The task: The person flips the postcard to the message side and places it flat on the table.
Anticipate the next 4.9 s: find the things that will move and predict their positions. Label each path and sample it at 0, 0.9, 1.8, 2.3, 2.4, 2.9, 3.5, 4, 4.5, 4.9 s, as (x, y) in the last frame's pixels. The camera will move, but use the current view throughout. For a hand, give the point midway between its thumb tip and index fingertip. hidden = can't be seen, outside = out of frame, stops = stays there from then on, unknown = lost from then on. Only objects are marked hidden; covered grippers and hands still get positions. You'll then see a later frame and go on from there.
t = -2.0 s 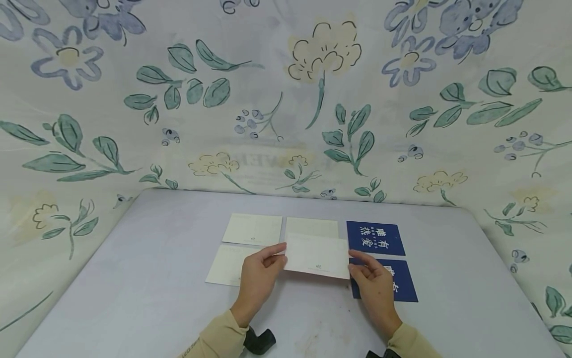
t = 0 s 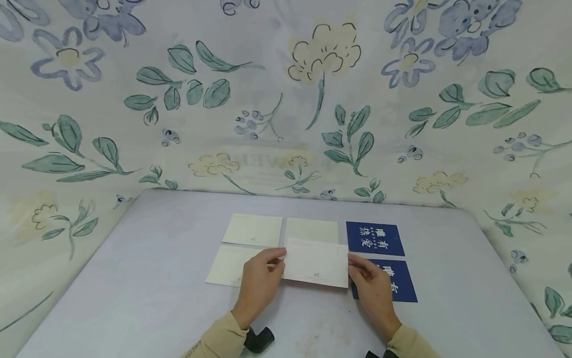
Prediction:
red postcard with white back: (316, 263) (313, 270) (312, 272) stops
left hand: (270, 255) (269, 264) stops
right hand: (334, 260) (328, 264) (327, 267) stops

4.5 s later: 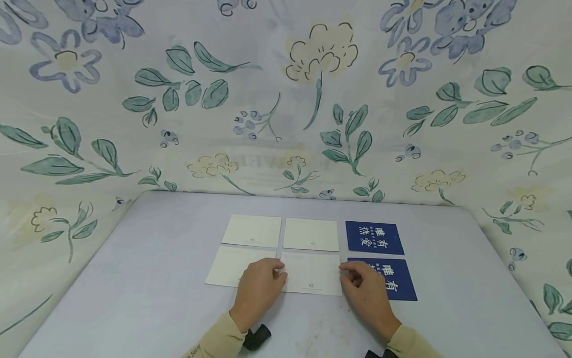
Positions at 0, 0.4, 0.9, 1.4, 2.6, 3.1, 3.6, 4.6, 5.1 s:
left hand: (270, 268) (272, 266) (276, 261) (286, 249) (324, 228) (334, 222) (336, 226) (339, 232) (340, 232)
right hand: (325, 270) (325, 269) (334, 258) (357, 242) (384, 226) (390, 225) (391, 226) (383, 232) (384, 232)

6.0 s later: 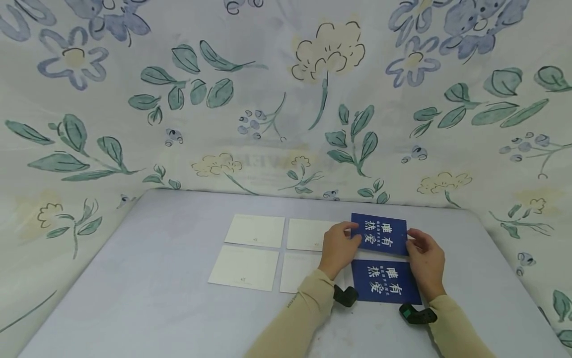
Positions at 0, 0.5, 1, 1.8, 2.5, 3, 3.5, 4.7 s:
blue postcard with white back: (379, 234) (380, 233) (382, 232) (382, 228) (384, 227) (385, 226) stops

